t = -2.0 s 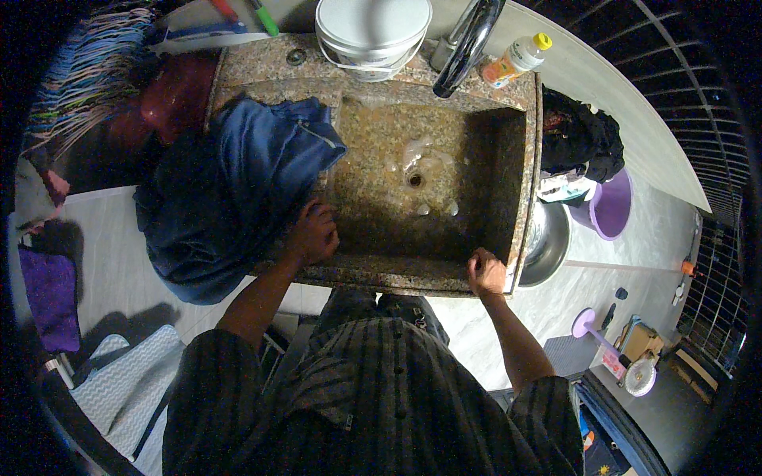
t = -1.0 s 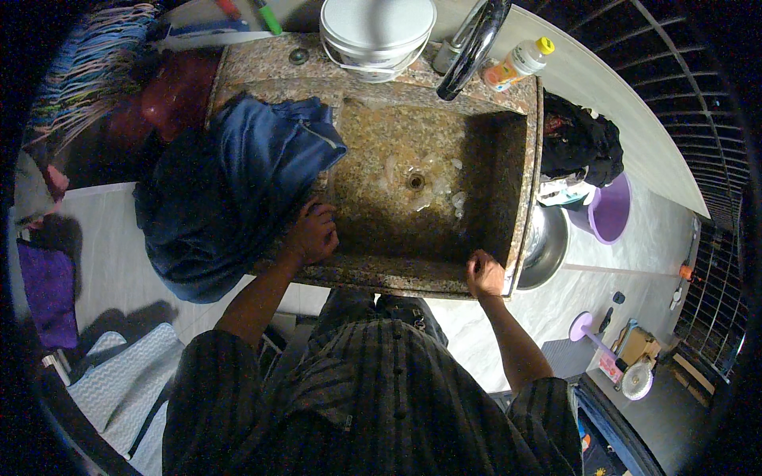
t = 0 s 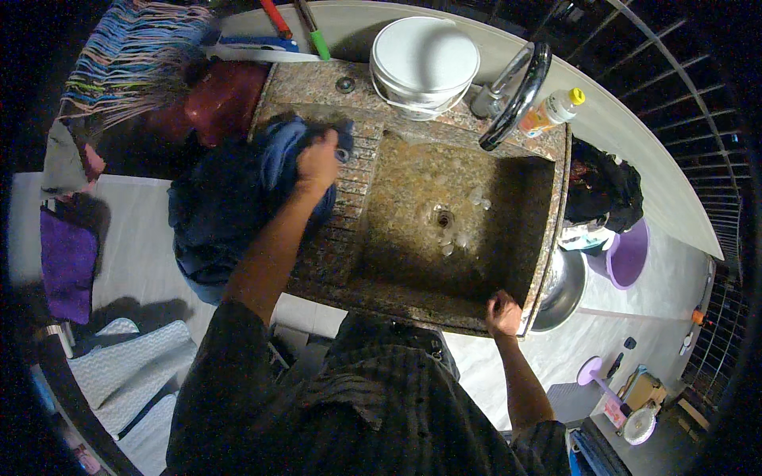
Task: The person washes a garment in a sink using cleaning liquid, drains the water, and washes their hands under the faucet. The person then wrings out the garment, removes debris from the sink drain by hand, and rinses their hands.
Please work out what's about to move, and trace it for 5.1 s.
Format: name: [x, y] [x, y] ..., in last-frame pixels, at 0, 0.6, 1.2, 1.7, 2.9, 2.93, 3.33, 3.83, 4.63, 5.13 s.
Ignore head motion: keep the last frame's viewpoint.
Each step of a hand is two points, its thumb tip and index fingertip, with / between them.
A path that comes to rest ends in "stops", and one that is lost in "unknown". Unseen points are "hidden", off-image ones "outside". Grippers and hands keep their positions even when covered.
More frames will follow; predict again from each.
dark blue garment: [252, 200] [261, 201] [267, 194] stops
left hand: [331, 156]/[332, 137] [376, 186]/[373, 162] [376, 193]/[379, 175] [378, 196]/[377, 191] stops

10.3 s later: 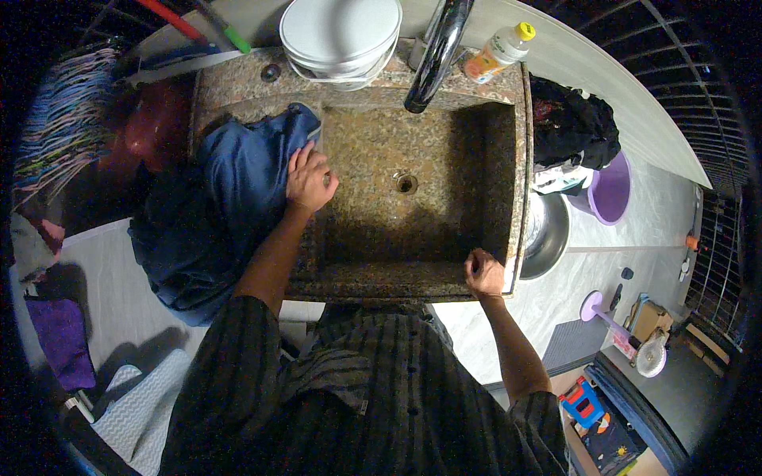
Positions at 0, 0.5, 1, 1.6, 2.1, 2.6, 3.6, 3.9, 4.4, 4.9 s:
left hand: [332, 173]/[327, 172] [334, 172]/[328, 172] [334, 172]/[328, 173] [333, 174]/[326, 174] [333, 173]/[327, 173] [335, 173]/[328, 172] [390, 162]/[395, 159] [374, 139]/[395, 141] [381, 207]/[360, 180] [289, 184]/[280, 176]
right hand: [472, 257]/[475, 259] [472, 258]/[475, 260] [473, 257]/[476, 258] [471, 259]/[475, 260] [473, 259]/[476, 260] [472, 259]/[475, 261] [445, 81]/[442, 73] [385, 149]/[385, 141] [371, 198]/[364, 185] [356, 245]/[351, 235]

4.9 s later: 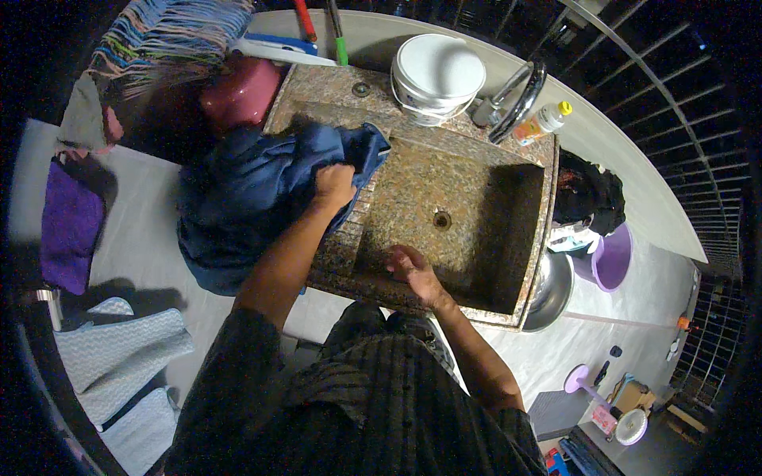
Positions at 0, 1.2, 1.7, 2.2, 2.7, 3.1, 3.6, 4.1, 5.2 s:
dark blue garment: [268, 198] [269, 205] [275, 205] [273, 203] [273, 194] [273, 194] [282, 193] [283, 195] [278, 193]
left hand: [353, 187]/[347, 178] [310, 223]/[301, 194] [320, 221]/[308, 191] [315, 209]/[302, 184] [338, 191]/[342, 172] [331, 171]/[330, 172] [367, 146]/[359, 142] [356, 138]/[349, 125] [342, 162]/[336, 151]
right hand: [399, 255]/[393, 249] [357, 154]/[383, 146] [312, 183]/[329, 161] [316, 173]/[323, 171] [322, 214]/[328, 200] [324, 198]/[333, 173] [343, 178]/[356, 163] [353, 168]/[382, 154] [339, 182]/[352, 175]

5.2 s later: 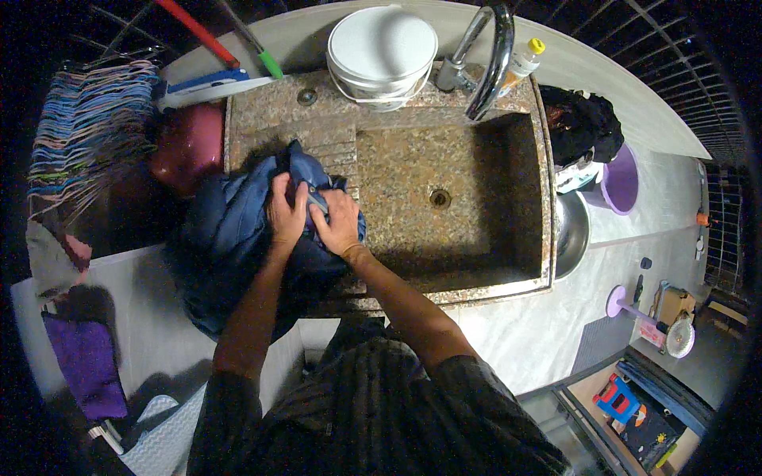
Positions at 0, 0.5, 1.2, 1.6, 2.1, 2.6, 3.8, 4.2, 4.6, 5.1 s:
round metal drain stopper: [307, 96] [307, 96] [307, 96] [307, 96] [307, 96] [307, 96] [307, 96] [307, 96] [307, 96] [373, 180]
left hand: [307, 187]/[297, 178] [313, 211]/[299, 192] [316, 206]/[303, 188] [318, 201]/[304, 190] [316, 177]/[304, 175] [316, 169]/[306, 171] [299, 223]/[285, 214] [298, 221]/[286, 214] [305, 223]/[292, 217] [324, 226]/[315, 220]
right hand: [314, 209]/[323, 195] [323, 237]/[322, 208] [323, 413]/[299, 408] [338, 266]/[334, 224] [312, 216]/[325, 187] [312, 211]/[327, 185] [315, 257]/[316, 227] [313, 261]/[317, 229] [327, 184]/[330, 171] [310, 107]/[315, 86]

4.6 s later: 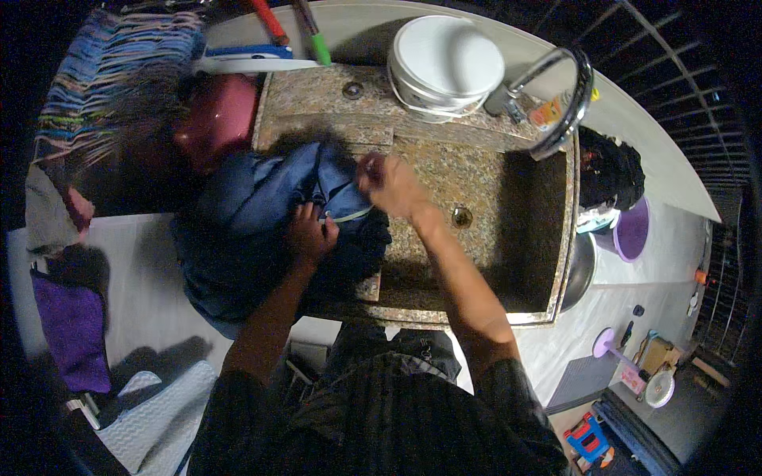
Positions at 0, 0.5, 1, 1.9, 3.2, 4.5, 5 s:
round metal drain stopper: [352, 89] [404, 184] [446, 273] [472, 279] [468, 279] [461, 285] [442, 227]
left hand: [329, 219]/[316, 210] [348, 225]/[341, 217] [331, 220]/[322, 211] [332, 216]/[320, 204] [330, 215]/[317, 203] [323, 218]/[312, 205] [339, 216]/[326, 202]
right hand: [363, 185]/[367, 172] [357, 102]/[365, 82] [438, 275]/[446, 262] [464, 280]/[479, 269] [463, 281]/[477, 271] [452, 289]/[462, 278] [435, 237]/[446, 216]

